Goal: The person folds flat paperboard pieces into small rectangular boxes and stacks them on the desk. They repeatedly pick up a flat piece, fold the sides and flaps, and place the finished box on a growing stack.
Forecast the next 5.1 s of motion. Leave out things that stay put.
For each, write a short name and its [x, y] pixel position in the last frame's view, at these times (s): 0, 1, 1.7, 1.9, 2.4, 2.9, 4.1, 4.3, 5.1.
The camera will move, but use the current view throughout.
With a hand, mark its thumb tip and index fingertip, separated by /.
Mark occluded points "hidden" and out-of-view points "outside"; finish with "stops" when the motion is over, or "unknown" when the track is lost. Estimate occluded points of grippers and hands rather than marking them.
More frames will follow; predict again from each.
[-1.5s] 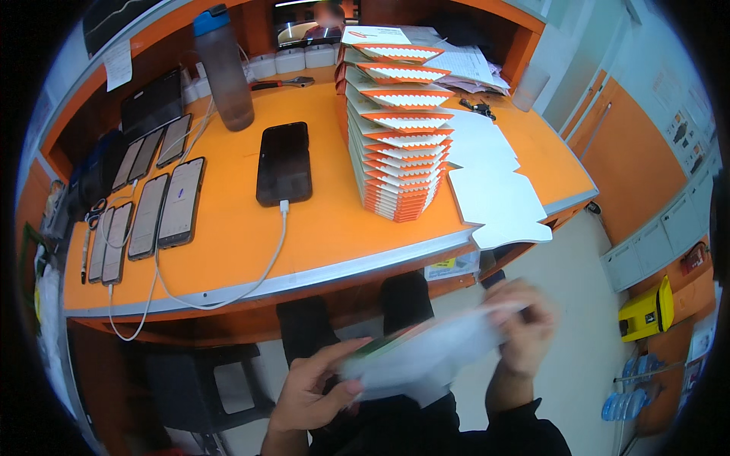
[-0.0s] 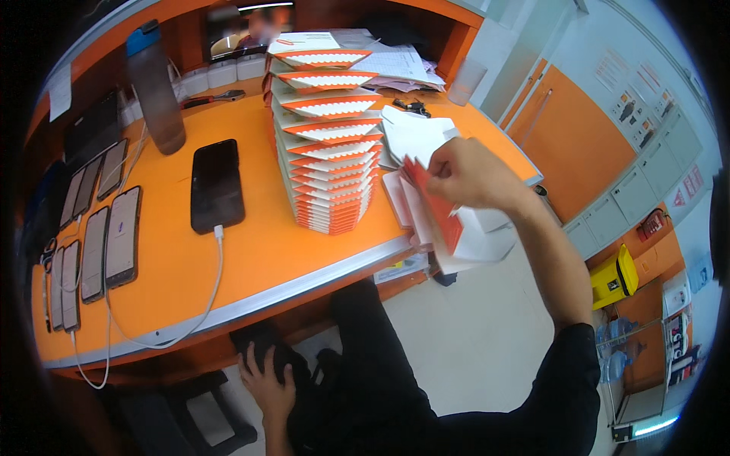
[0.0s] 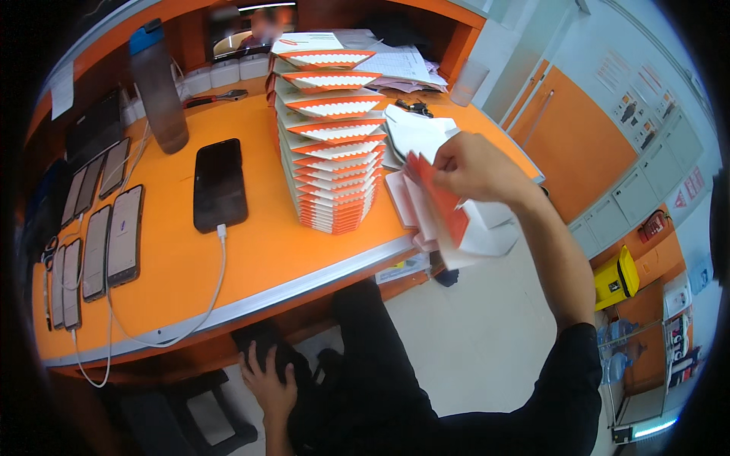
printed paperboard burger box: [451, 214] [537, 145] [325, 262] [376, 309] [359, 359] [351, 364] [352, 359] [333, 399] [255, 377]
bunch of creased paperboard blanks: [443, 199] [435, 179] stops
left hand: [290, 367]/[273, 350] [275, 364]/[261, 348] [303, 377]/[289, 352] [293, 377]/[291, 355] [276, 382]/[271, 368] [299, 382]/[289, 372] [312, 388]/[290, 375] [282, 383]/[260, 381] [274, 368]/[261, 356]
right hand: [434, 181]/[443, 178] [562, 157]/[557, 152] [315, 382]/[309, 339] [319, 365]/[315, 345] [322, 365]/[316, 348] [329, 371]/[323, 351] [325, 391]/[318, 371] [326, 392]/[320, 371] [310, 364]/[304, 355]

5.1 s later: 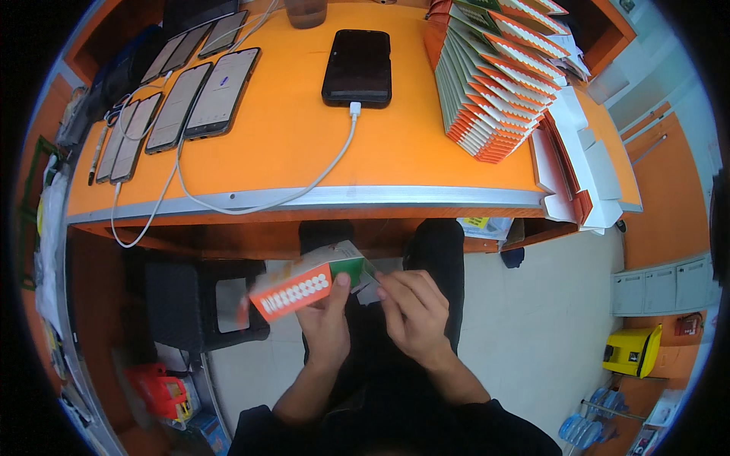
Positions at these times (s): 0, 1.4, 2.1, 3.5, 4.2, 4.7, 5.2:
printed paperboard burger box: [314, 283] [315, 318] [338, 294] [371, 302] [396, 298] [401, 289] [401, 291]
left hand: [337, 280]/[328, 263] [317, 321]/[321, 285] [358, 308]/[346, 285] [348, 268]/[353, 252] [371, 267]/[370, 260] [378, 302]/[383, 287] [380, 299]/[384, 287]
right hand: [380, 288]/[380, 277] [379, 311]/[378, 297] [368, 309]/[365, 284] [406, 279]/[400, 255] [398, 284]/[401, 270] [399, 304]/[401, 286] [394, 300]/[399, 282]

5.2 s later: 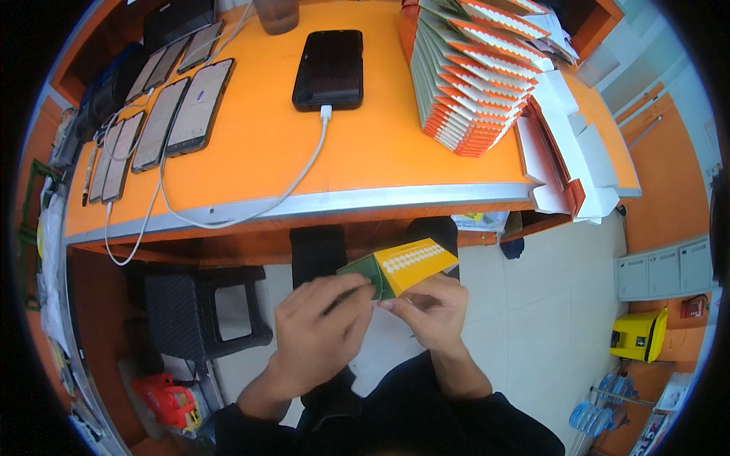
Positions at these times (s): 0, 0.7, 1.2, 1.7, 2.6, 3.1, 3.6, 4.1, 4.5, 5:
printed paperboard burger box: [388, 296] [369, 320] [364, 313] [353, 309] [352, 310] [349, 300] [349, 303] [352, 300] [356, 296] [353, 272]
left hand: [366, 306]/[368, 294] [325, 286]/[314, 287] [355, 317]/[308, 279] [381, 310]/[358, 269] [374, 310]/[359, 271] [380, 311]/[362, 267] [376, 317]/[361, 275] [375, 325]/[370, 283] [366, 312]/[369, 276] [354, 296]/[331, 263]
right hand: [381, 305]/[386, 287] [388, 330]/[396, 313] [403, 279]/[397, 262] [390, 299]/[388, 282] [387, 300]/[380, 287] [387, 306]/[382, 294] [387, 308]/[383, 296] [393, 319]/[391, 305] [387, 317]/[384, 305] [374, 310]/[367, 292]

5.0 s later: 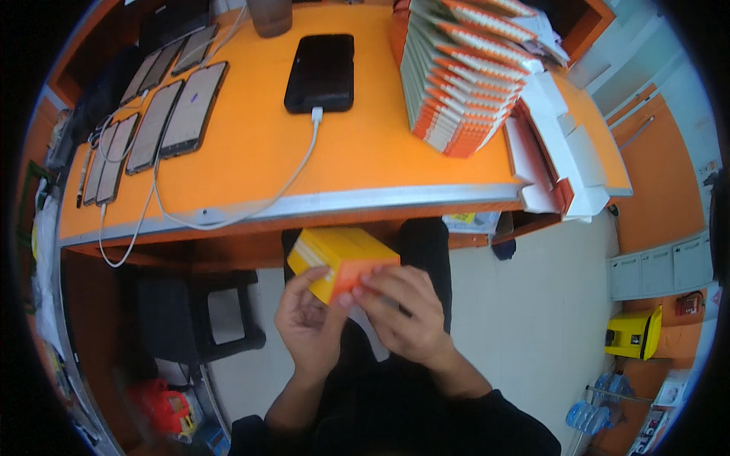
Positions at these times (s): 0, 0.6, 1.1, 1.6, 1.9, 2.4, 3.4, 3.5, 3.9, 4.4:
printed paperboard burger box: [344, 274] [345, 264] [359, 308] [362, 301] [368, 311] [366, 322] [372, 323] [372, 322] [370, 326] [378, 312]
left hand: [345, 297]/[322, 265] [300, 274]/[288, 257] [352, 293]/[364, 270] [342, 292]/[351, 265] [369, 300]/[371, 265] [365, 303]/[365, 269] [343, 303]/[347, 274] [344, 303]/[348, 275] [343, 303]/[348, 277] [342, 307]/[333, 284]
right hand: [366, 311]/[358, 293] [403, 295]/[398, 283] [386, 293]/[386, 286] [402, 269]/[405, 253] [411, 271]/[404, 263] [407, 273]/[401, 257] [364, 304]/[376, 254] [362, 303]/[374, 256] [365, 293]/[370, 258] [372, 297]/[385, 268]

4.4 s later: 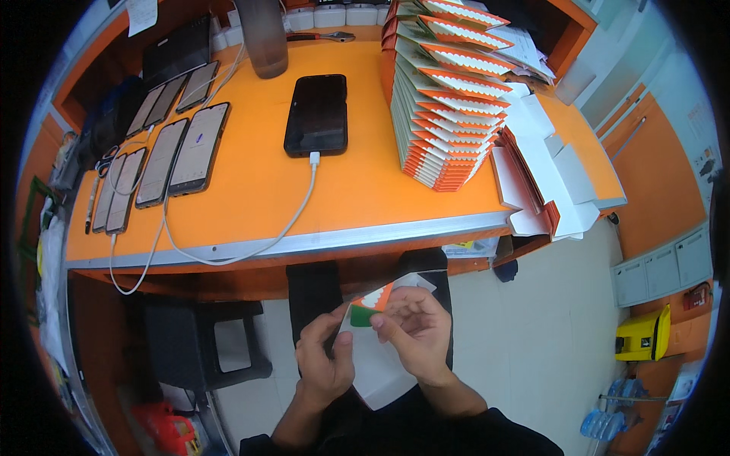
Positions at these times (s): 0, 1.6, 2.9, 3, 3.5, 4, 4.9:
printed paperboard burger box: [380, 336] [393, 319] [371, 347] [367, 354] [368, 359] [359, 335] [350, 327]
left hand: [346, 332]/[336, 311] [371, 341]/[365, 322] [330, 322]/[331, 334] [329, 322]/[328, 336] [319, 318]/[326, 330] [371, 321]/[360, 304] [362, 321]/[364, 305]
right hand: [373, 322]/[384, 295] [374, 336]/[372, 313] [385, 323]/[405, 314] [402, 313]/[425, 292] [378, 328]/[371, 309] [377, 325]/[372, 310] [379, 329]/[378, 317]

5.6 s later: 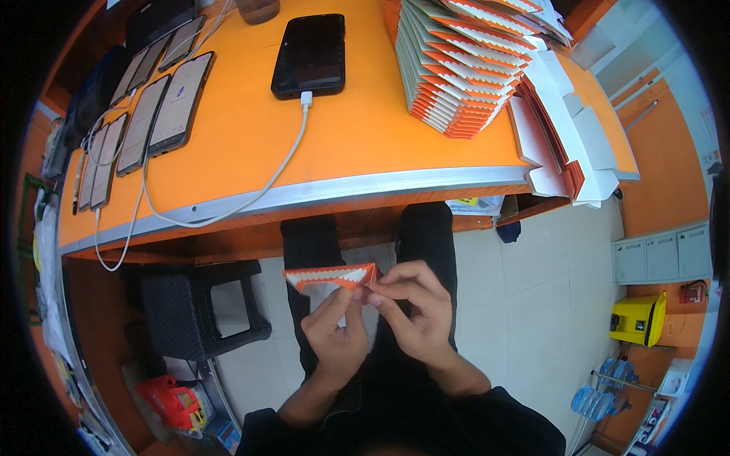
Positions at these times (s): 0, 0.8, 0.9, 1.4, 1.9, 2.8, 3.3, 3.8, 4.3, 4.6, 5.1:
printed paperboard burger box: [344, 293] [358, 284] [358, 287] [364, 319] [379, 329] [387, 306] [443, 367] [678, 105] hidden outside outside
left hand: [359, 290]/[356, 267] [362, 302]/[363, 275] [367, 304]/[365, 278] [320, 281]/[331, 270] [357, 315]/[364, 309] [364, 336]/[354, 307] [391, 367]/[408, 351] outside [515, 52]/[493, 26] [514, 71]/[496, 43] [508, 84]/[497, 59]
right hand: [371, 300]/[372, 288] [367, 295]/[374, 274] [372, 296]/[388, 256] [390, 286]/[397, 269] [406, 283]/[411, 261] [410, 291]/[409, 252] [481, 368]/[460, 339] [694, 269]/[711, 258] unknown

